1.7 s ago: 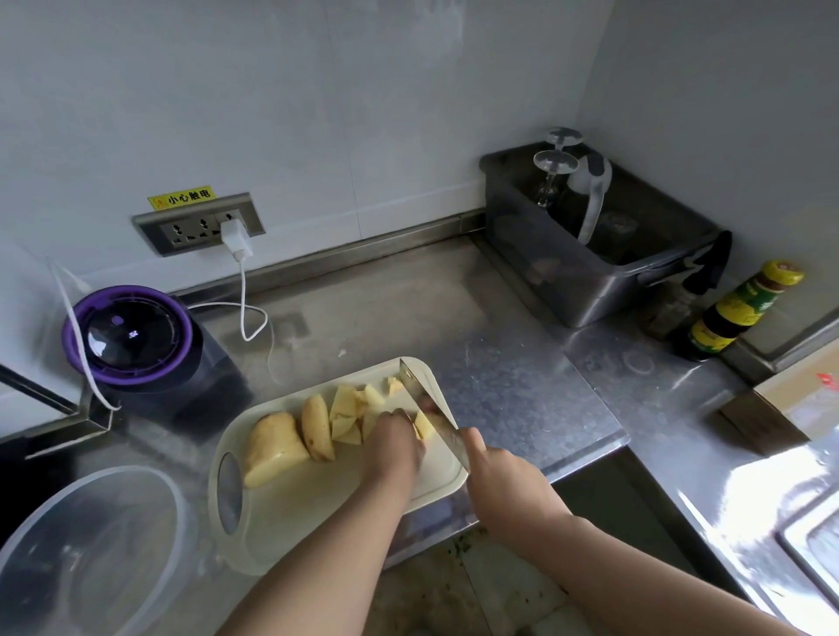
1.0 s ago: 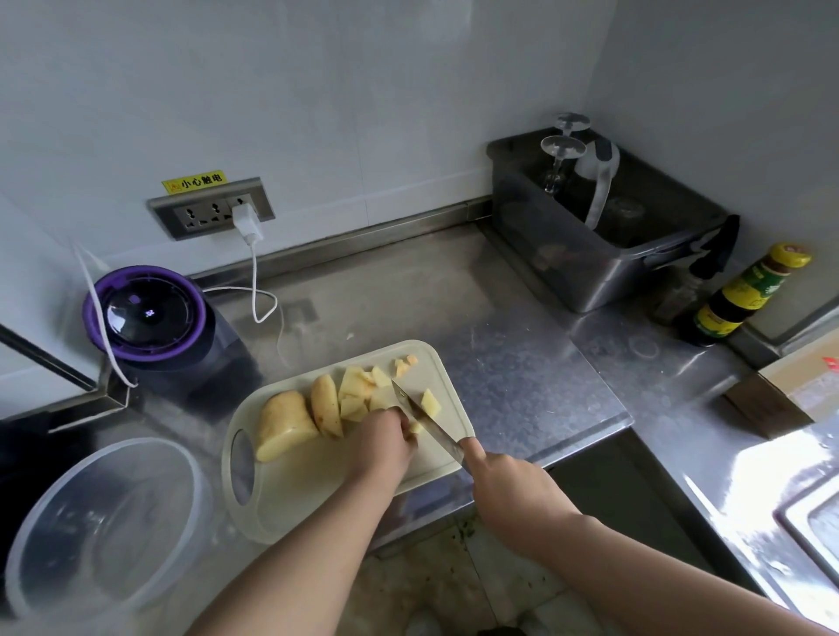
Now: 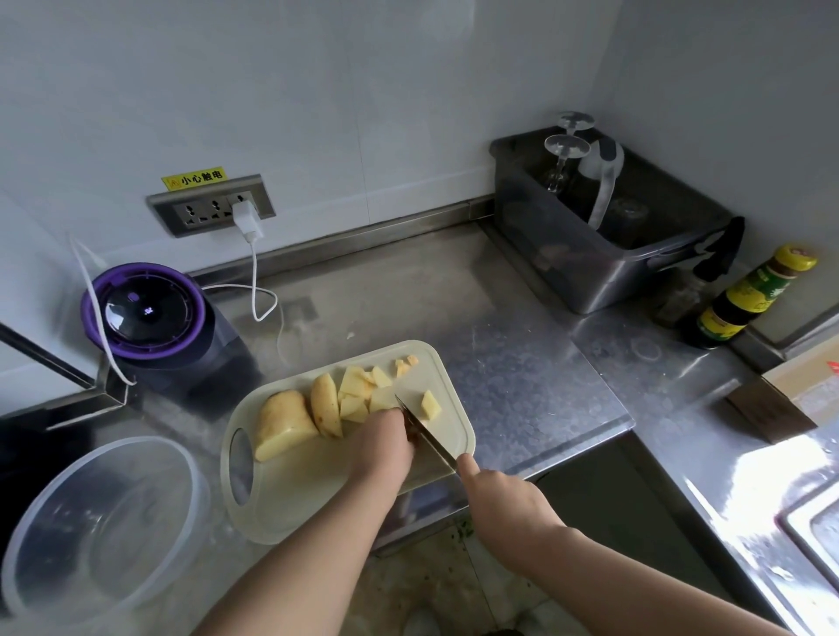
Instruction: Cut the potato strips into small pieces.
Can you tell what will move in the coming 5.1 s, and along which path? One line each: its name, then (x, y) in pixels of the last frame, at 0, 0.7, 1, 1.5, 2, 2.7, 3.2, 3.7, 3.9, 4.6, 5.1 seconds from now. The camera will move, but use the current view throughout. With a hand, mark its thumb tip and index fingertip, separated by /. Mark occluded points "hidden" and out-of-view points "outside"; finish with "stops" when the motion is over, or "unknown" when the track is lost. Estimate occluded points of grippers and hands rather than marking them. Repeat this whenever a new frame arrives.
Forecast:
steel kitchen knife: (431, 439) (455, 397) (466, 385) (478, 369) (459, 396) (442, 413) (441, 425) (435, 426) (438, 431) (457, 374) (442, 373)
small square potato piece: (430, 405) (430, 405) (430, 405) (428, 410) (426, 415) (421, 420) (419, 424) (422, 421) (418, 426) (420, 377) hidden
left hand: (400, 426)/(397, 419) (425, 411)/(413, 401) (406, 375)/(403, 370) (419, 398)/(443, 383) (426, 417)/(419, 404) (420, 421)/(412, 410) (428, 420)/(417, 415) (420, 419)/(409, 411) (416, 422)/(406, 406) (413, 375)/(406, 358) (355, 397)/(365, 388)
right hand: (484, 493)/(457, 443) (506, 446)/(481, 411) (502, 418)/(488, 390) (515, 406)/(501, 380) (506, 443)/(487, 416) (493, 461)/(466, 425) (500, 462)/(464, 430) (501, 473)/(467, 443) (495, 473)/(468, 442) (501, 402)/(488, 388) (482, 395)/(469, 379)

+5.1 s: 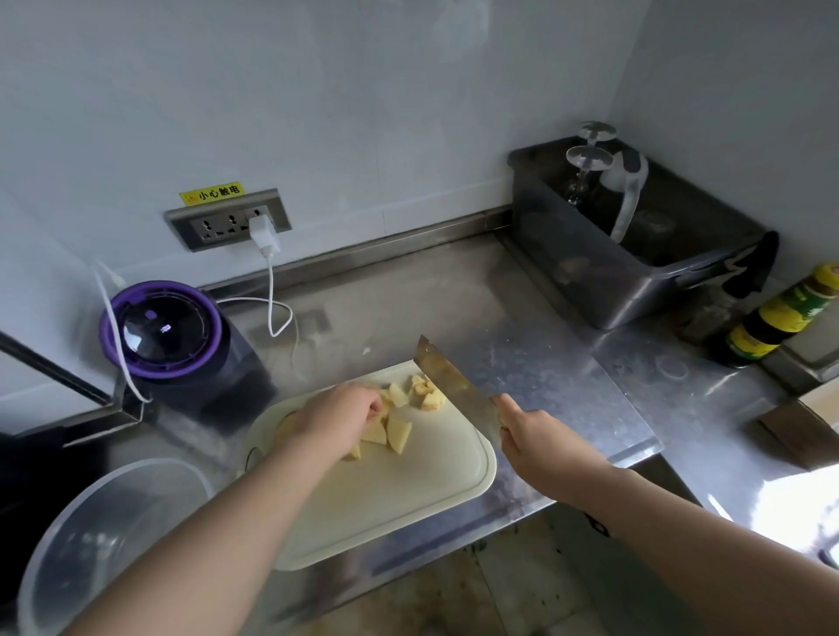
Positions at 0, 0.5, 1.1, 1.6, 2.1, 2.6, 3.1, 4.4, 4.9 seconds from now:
steel kitchen knife: (463, 395) (465, 393) (464, 399) (467, 420) (457, 444) (455, 446) (452, 447) (438, 446) (430, 449)
potato wedge: (399, 434) (403, 437) (403, 452) (423, 445) (424, 442) (424, 441) (422, 440) (420, 444) (425, 438)
left hand: (372, 416)/(382, 406) (403, 432)/(399, 403) (407, 449)/(408, 423) (432, 449)/(413, 415) (419, 446)/(414, 415) (418, 448)/(414, 420) (409, 438)/(411, 432) stops
right hand: (505, 419)/(491, 401) (505, 420)/(491, 399) (505, 424)/(492, 408) (511, 449)/(500, 438) (506, 486)/(482, 453) (513, 491)/(489, 466) (507, 498)/(478, 463) (507, 502)/(469, 461) (483, 508)/(455, 455)

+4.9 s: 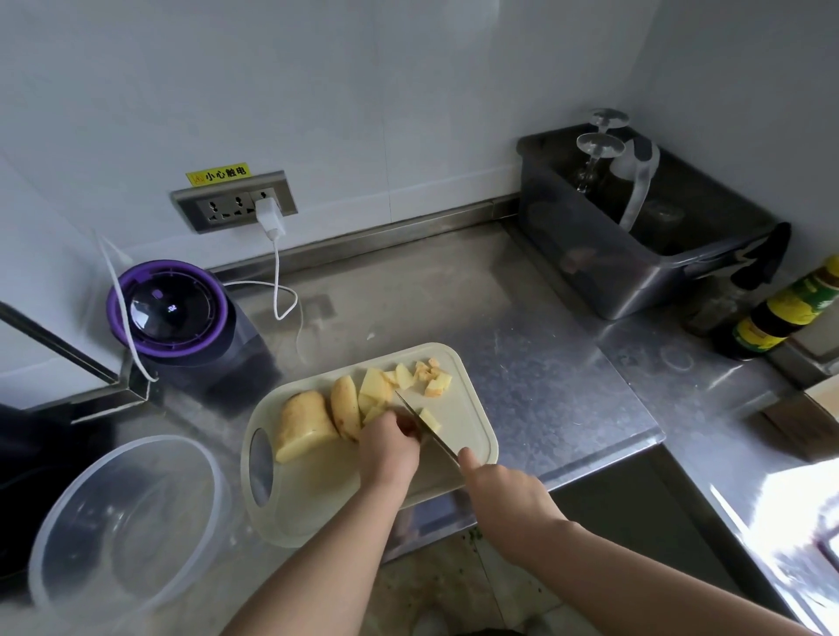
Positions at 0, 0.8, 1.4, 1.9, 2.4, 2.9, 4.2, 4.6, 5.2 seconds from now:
steel kitchen knife: (433, 433) (430, 437) (461, 397) (478, 399) (467, 433) (462, 426) (467, 406) (452, 438) (454, 395)
potato wedge: (427, 422) (427, 420) (425, 427) (435, 428) (438, 431) (437, 432) (441, 409) stops
left hand: (412, 428)/(412, 422) (409, 429)/(409, 428) (411, 417)/(426, 389) (433, 429)/(432, 398) (415, 424)/(414, 413) (419, 427)/(414, 419) (429, 421)/(420, 413) (362, 376)/(373, 370) (381, 414)/(393, 391)
right hand: (484, 491)/(458, 440) (478, 501)/(455, 447) (513, 441)/(494, 417) (527, 445)/(510, 422) (535, 477)/(501, 450) (526, 471)/(493, 437) (524, 440)/(505, 424) (517, 435)/(477, 425) (503, 406)/(487, 404)

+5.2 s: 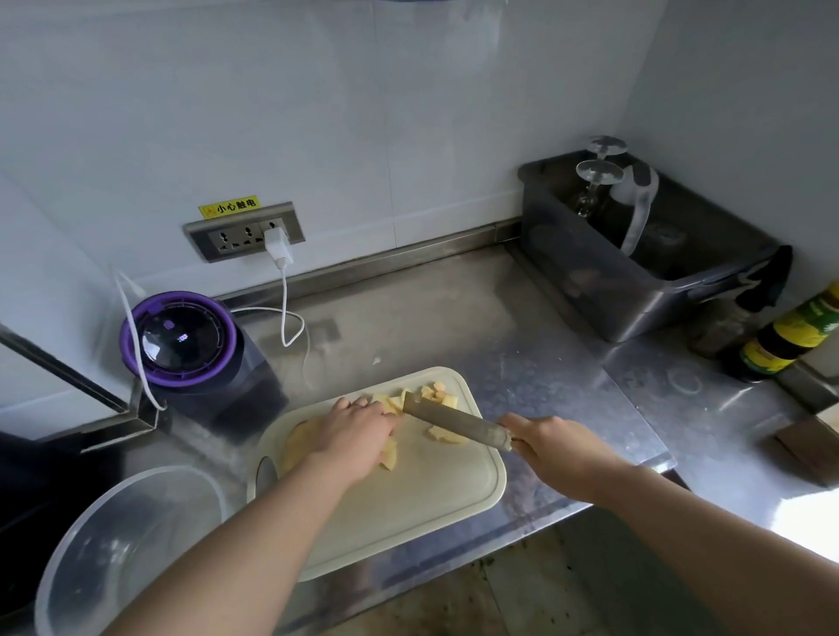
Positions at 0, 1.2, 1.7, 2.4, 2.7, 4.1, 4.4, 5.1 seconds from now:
steel kitchen knife: (461, 422) (484, 395) (468, 412) (471, 419) (465, 418) (485, 423) (481, 424) (489, 421)
thick potato slice: (388, 454) (388, 454) (419, 481) (421, 475) (438, 475) (455, 486) stops
left hand: (388, 441)/(399, 417) (410, 394)/(409, 380) (417, 490)/(421, 463) (417, 473)/(418, 450) (436, 469)/(436, 443) (416, 444)/(419, 433) (417, 474)/(421, 444) (452, 469)/(443, 467)
right hand: (510, 433)/(494, 431) (527, 417)/(519, 416) (512, 434)/(506, 429) (516, 440)/(502, 429) (514, 438)/(503, 432) (531, 444)/(518, 430) (527, 445)/(514, 431) (535, 444)/(525, 437)

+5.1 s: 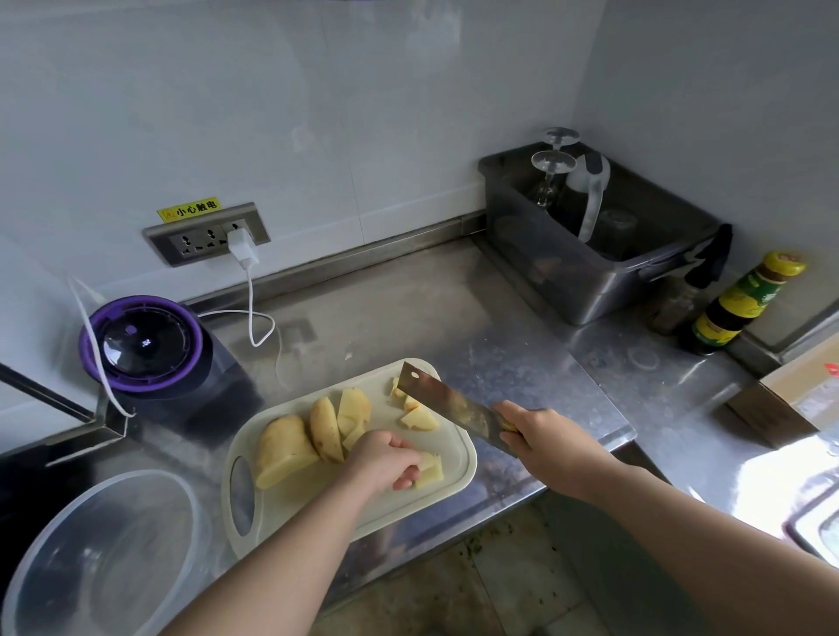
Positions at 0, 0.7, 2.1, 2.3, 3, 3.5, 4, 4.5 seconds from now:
steel kitchen knife: (455, 405) (451, 405) (427, 449) (429, 442) (424, 444) (424, 432) (413, 448) (410, 447)
thick potato slice: (427, 469) (432, 465) (398, 467) (404, 458) (411, 453) stops
left hand: (423, 455)/(414, 453) (448, 471)/(433, 433) (396, 474)/(390, 458) (403, 464)/(393, 451) (402, 449)/(396, 431) (402, 456)/(400, 439) (388, 495)/(396, 479) (382, 488)/(392, 478)
right hand: (499, 423)/(490, 418) (494, 423)/(483, 414) (473, 465)/(460, 455) (479, 463)/(460, 450) (470, 476)/(450, 455) (483, 472)/(450, 443) (485, 483)/(446, 456) (476, 491)/(448, 463)

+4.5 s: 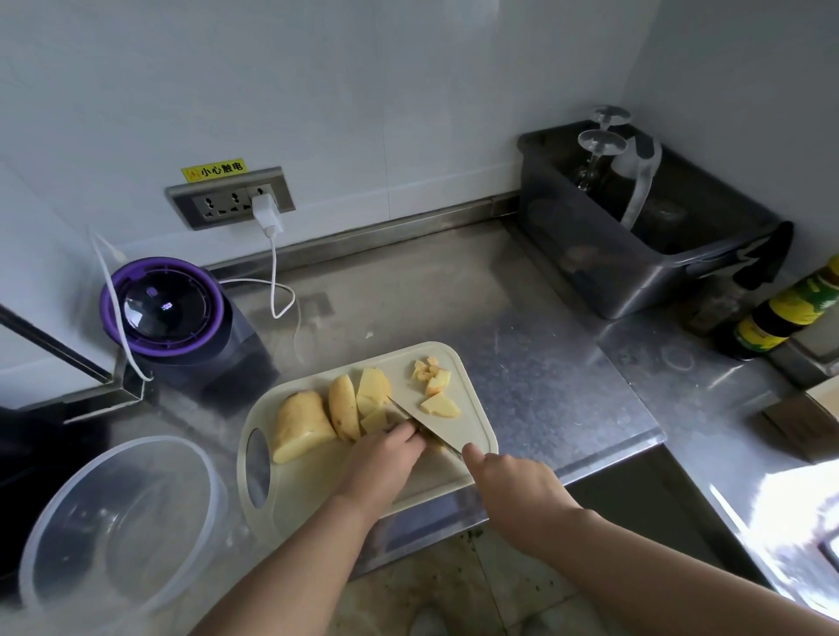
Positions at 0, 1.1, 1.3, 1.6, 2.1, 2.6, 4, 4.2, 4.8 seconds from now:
steel kitchen knife: (431, 433) (425, 434) (424, 434) (438, 410) (457, 403) (455, 406) (434, 465) (437, 453) (469, 402)
left hand: (398, 470)/(409, 462) (393, 468)/(401, 460) (392, 474)/(402, 464) (422, 450)/(420, 430) (427, 435)/(419, 413) (426, 446)/(414, 430) (404, 453)/(390, 435) (402, 444)/(389, 431) (416, 434)/(402, 423)
right hand: (498, 483)/(469, 452) (490, 485)/(463, 456) (483, 486)/(459, 452) (497, 460)/(464, 417) (511, 442)/(483, 413) (506, 446)/(482, 412) (495, 512)/(466, 479) (511, 493)/(478, 471) (514, 434)/(508, 427)

